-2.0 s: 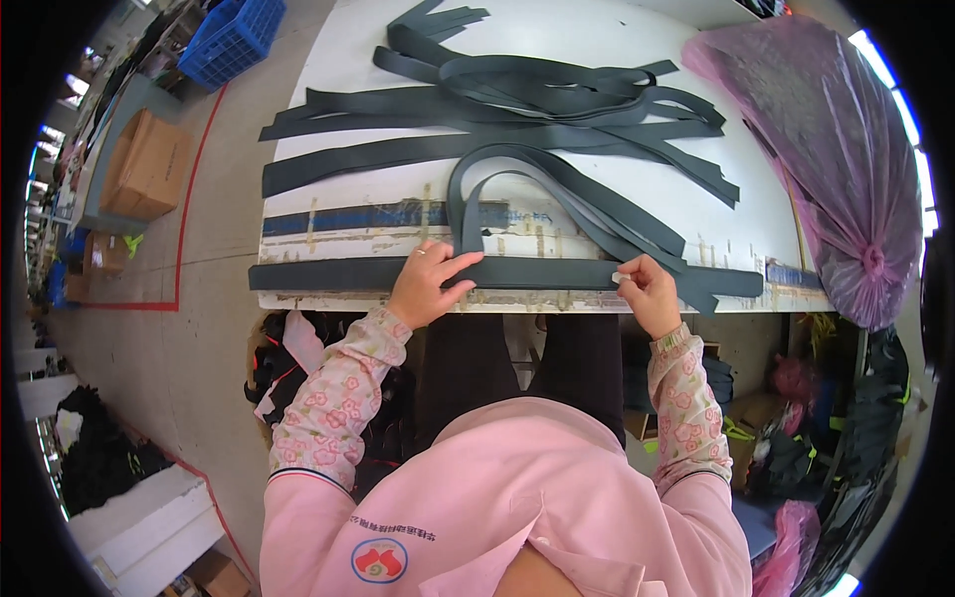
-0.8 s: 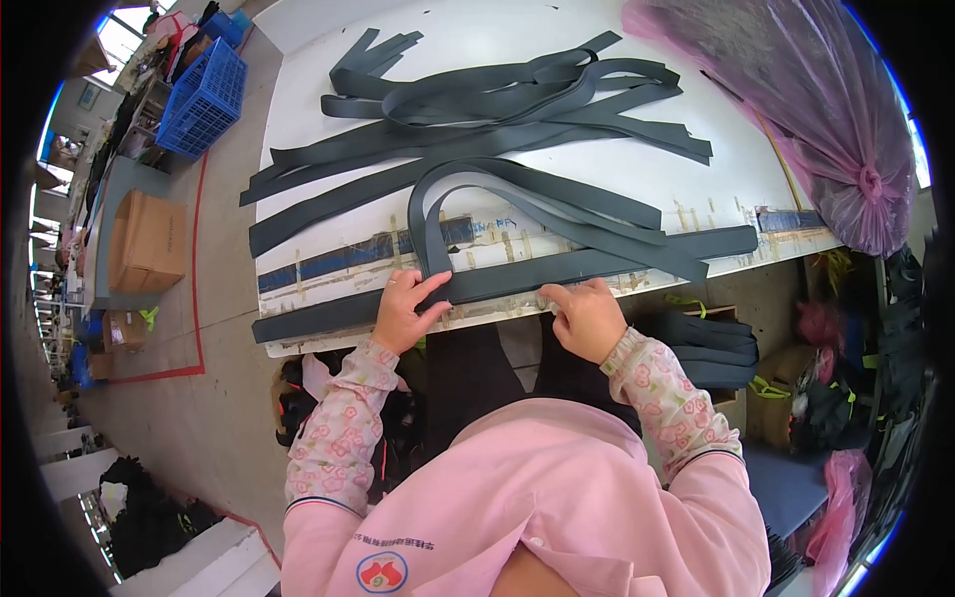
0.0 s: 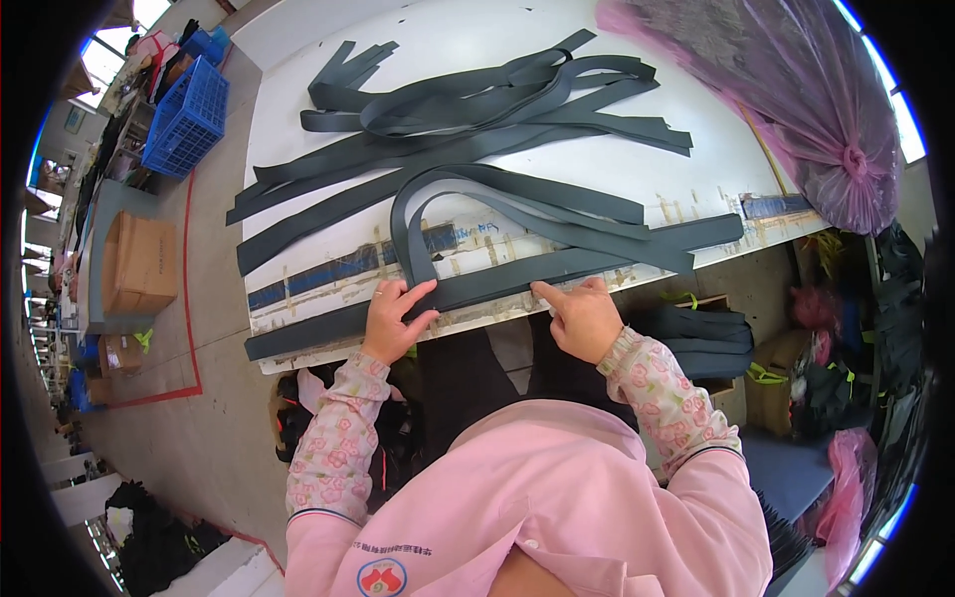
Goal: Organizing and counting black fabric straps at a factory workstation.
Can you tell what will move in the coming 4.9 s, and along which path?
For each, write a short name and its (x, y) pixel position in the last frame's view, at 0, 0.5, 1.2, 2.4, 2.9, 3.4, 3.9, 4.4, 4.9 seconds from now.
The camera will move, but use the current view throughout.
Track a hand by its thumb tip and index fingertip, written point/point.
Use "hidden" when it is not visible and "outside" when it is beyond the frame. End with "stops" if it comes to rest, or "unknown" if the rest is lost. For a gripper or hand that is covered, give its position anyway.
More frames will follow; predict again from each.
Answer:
small white chalk piece: hidden (435, 274) (444, 310) (565, 275) (569, 266) (505, 287) (443, 308) (444, 306) (571, 271)
black fabric strap: (472, 288) (403, 245) (412, 253) (412, 253) (412, 253) hidden hidden hidden hidden
black fabric strap: hidden hidden hidden (468, 290) (466, 289) (402, 245) (422, 257) stops
left hand: (434, 318)/(431, 286) (411, 311)/(417, 284) (431, 314)/(438, 285) (430, 323)/(429, 288) (431, 322)/(429, 288) (410, 310)/(418, 286) (430, 313)/(437, 285) stops
right hand: (561, 319)/(537, 287) (465, 281)/(453, 264) (450, 315)/(444, 305) (570, 276)/(568, 271) (570, 272)/(568, 266) (466, 274)/(458, 250) (449, 315)/(443, 305) (451, 309)/(446, 299) (577, 275)/(574, 267)

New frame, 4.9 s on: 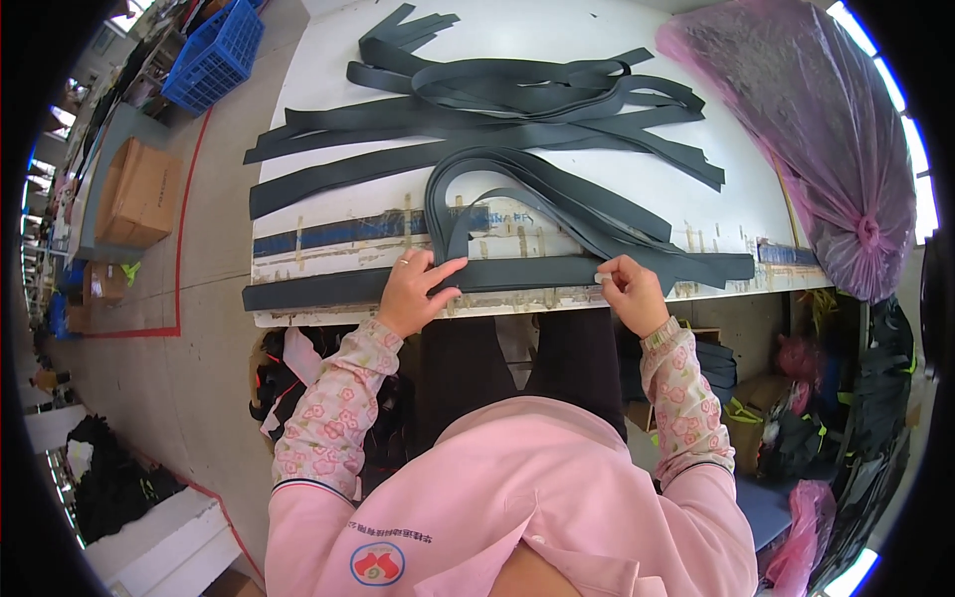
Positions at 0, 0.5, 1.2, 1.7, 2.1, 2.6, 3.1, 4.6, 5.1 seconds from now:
small white chalk piece: (601, 278) (596, 284) (571, 316) (538, 294) (510, 276) (485, 284) (472, 287) (584, 279) (496, 264)
black fabric strap: (501, 273) (501, 273) (501, 273) (494, 207) (466, 220) (466, 220) (466, 220) (466, 220) hidden
black fabric strap: hidden hidden hidden (512, 275) (512, 275) (512, 275) (512, 275) (512, 275) (499, 225)
left hand: (457, 294)/(465, 262) (458, 297)/(465, 265) (484, 287)/(492, 264) (467, 276)/(485, 261) (480, 285)/(493, 261) (464, 286)/(481, 258) (461, 286)/(480, 260) (452, 293)/(462, 263) (450, 282)/(471, 260)
right hand: (607, 282)/(605, 274) (603, 288)/(601, 281) (575, 318)/(563, 301) (630, 188)/(624, 150) (517, 280)/(512, 268) (490, 289)/(490, 278) (477, 293)/(475, 283) (588, 289)/(584, 278) (507, 268)/(503, 246)

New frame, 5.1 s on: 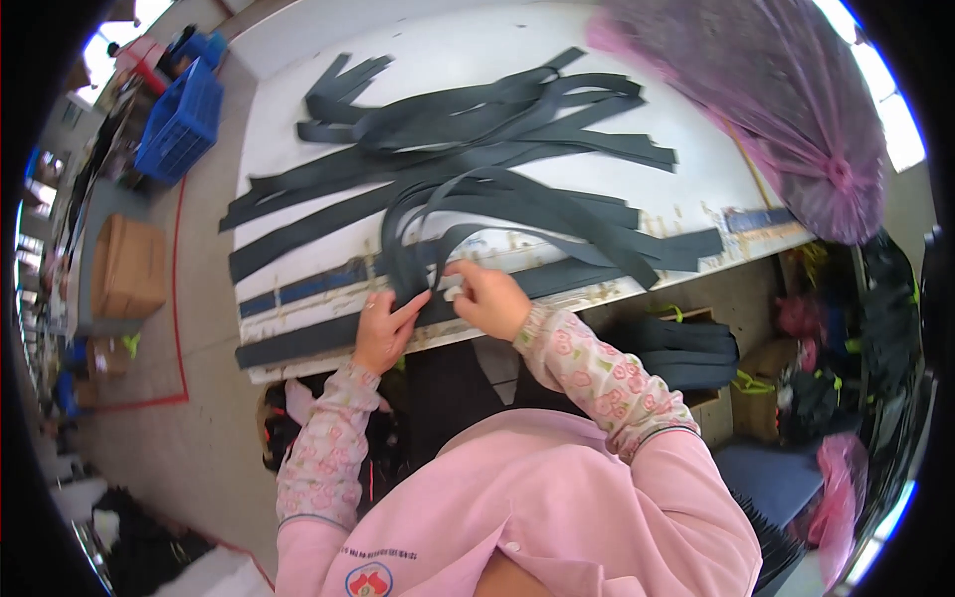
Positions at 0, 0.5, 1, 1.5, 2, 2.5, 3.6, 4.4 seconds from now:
small white chalk piece: (452, 293) (436, 313) (511, 284) (559, 286) (563, 278) hidden (553, 280) (554, 300)
black fabric strap: (442, 257) (425, 268) (425, 268) (425, 268) (425, 268) hidden hidden hidden
black fabric strap: hidden hidden (467, 300) (467, 300) (469, 299) (429, 270) stops
right hand: (463, 294)/(456, 274) (441, 320)/(437, 310) (514, 289)/(512, 282) (565, 290)/(562, 281) (561, 287)/(560, 279) (463, 290)/(454, 265) (550, 285)/(549, 278) (561, 293)/(559, 287)

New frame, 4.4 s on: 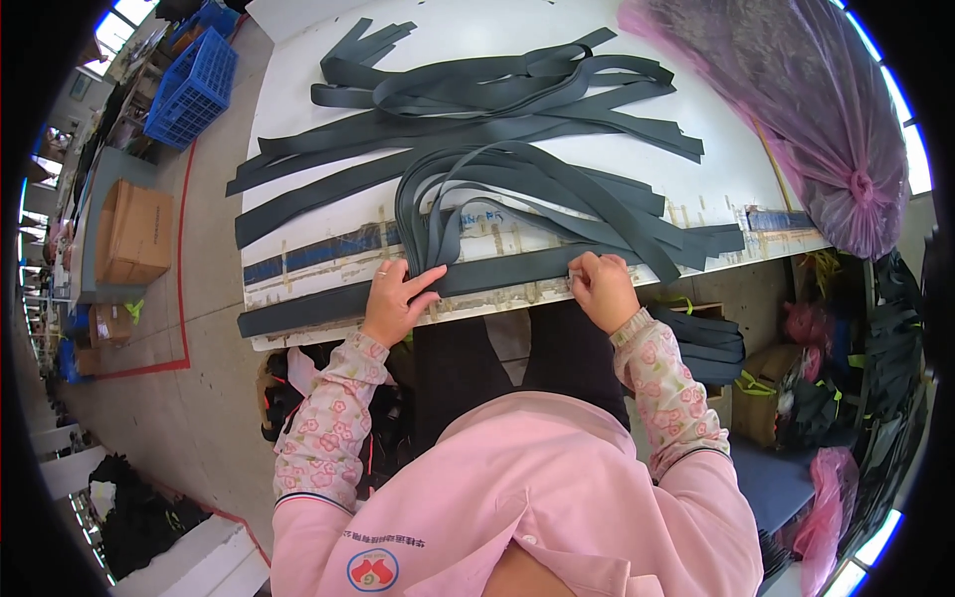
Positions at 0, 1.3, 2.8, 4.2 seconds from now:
small white chalk piece: (573, 281) (451, 288) (577, 269) (464, 272)
black fabric strap: hidden hidden (478, 275) (450, 239)
right hand: (581, 274)/(579, 267) (455, 293)/(454, 285) (583, 271)/(582, 264) (473, 274)/(466, 254)

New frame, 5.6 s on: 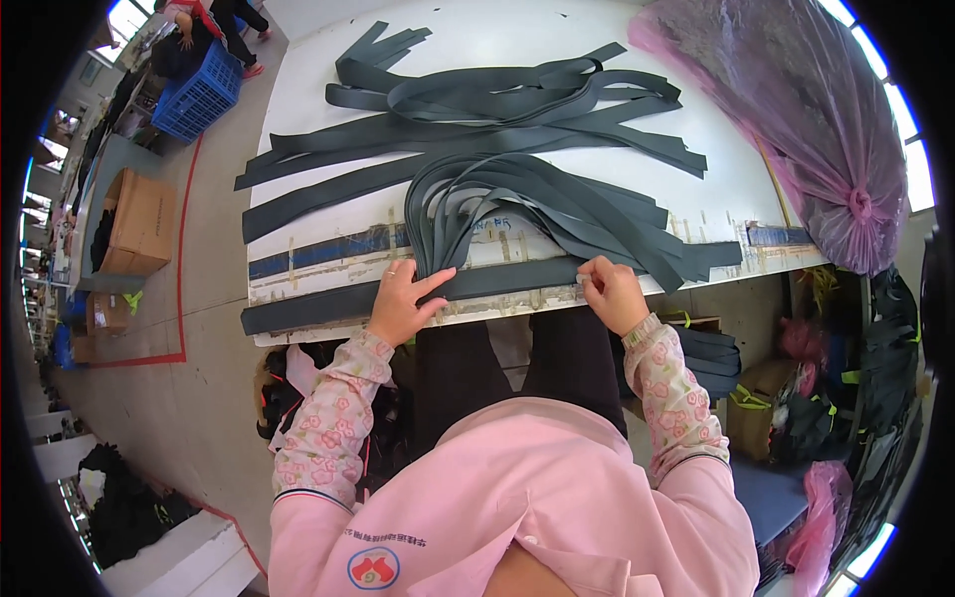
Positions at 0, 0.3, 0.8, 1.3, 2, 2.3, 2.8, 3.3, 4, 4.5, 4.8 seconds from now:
small white chalk piece: (582, 279) (578, 278) (520, 323) (489, 330) (461, 291) (457, 296) (515, 285) (581, 278) (515, 335) (447, 277) (456, 288)
black fabric strap: (489, 279) (489, 279) (489, 279) (489, 279) (489, 279) (489, 279) (489, 279) (489, 279) (489, 279) (446, 239) (458, 245)
left hand: (445, 304)/(454, 271) (443, 304)/(454, 272) (444, 299)/(458, 272) (447, 297)/(460, 272) (444, 296)/(460, 274) (442, 295)/(461, 273) (443, 299)/(464, 275) (443, 306)/(455, 277) (452, 302)/(468, 281) (424, 296)/(439, 274) (433, 299)/(449, 274)
right hand: (592, 283)/(588, 274) (585, 284)/(583, 277) (529, 324)/(517, 306) (497, 335)/(479, 300) (467, 298)/(465, 287) (462, 301)/(461, 293) (519, 289)/(518, 280) (588, 282)/(588, 274) (525, 334)/(509, 308) (452, 279)/(448, 266) (456, 289)/(459, 279)

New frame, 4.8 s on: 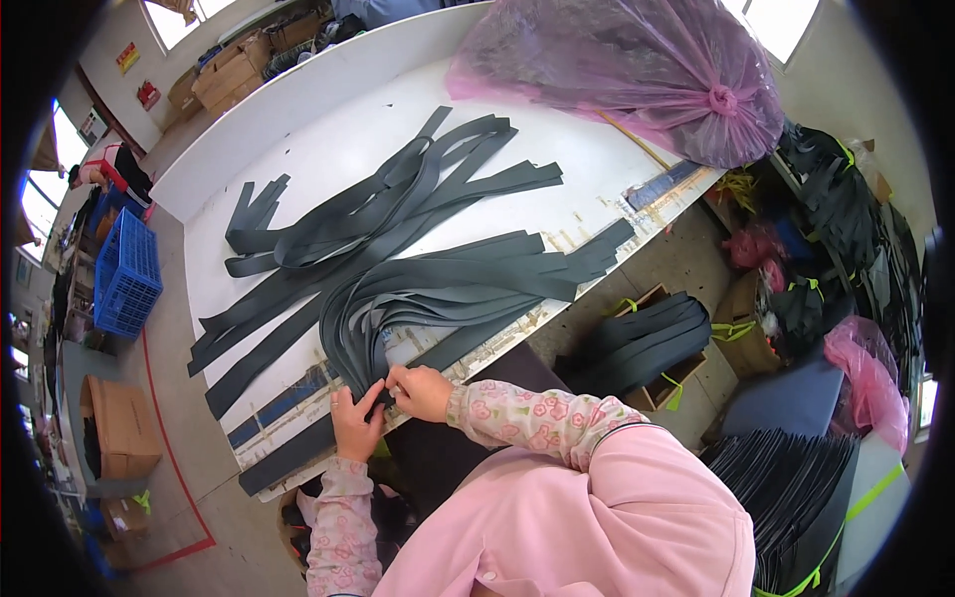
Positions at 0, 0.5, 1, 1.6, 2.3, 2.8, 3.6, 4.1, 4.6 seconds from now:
small white chalk piece: (394, 391) (403, 389) (400, 396) (494, 329) (487, 332) (398, 370) (398, 397) (499, 326) (490, 333)
black fabric strap: hidden hidden hidden (416, 372) (419, 369) (372, 363) (385, 348) hidden hidden
right hand: (394, 392)/(393, 383) (409, 392)/(402, 385) (405, 398)/(400, 393) (500, 330)/(496, 322) (489, 337)/(486, 332) (407, 371)/(388, 344) (405, 397)/(401, 391) (503, 328)/(499, 321) (496, 332)/(492, 327)

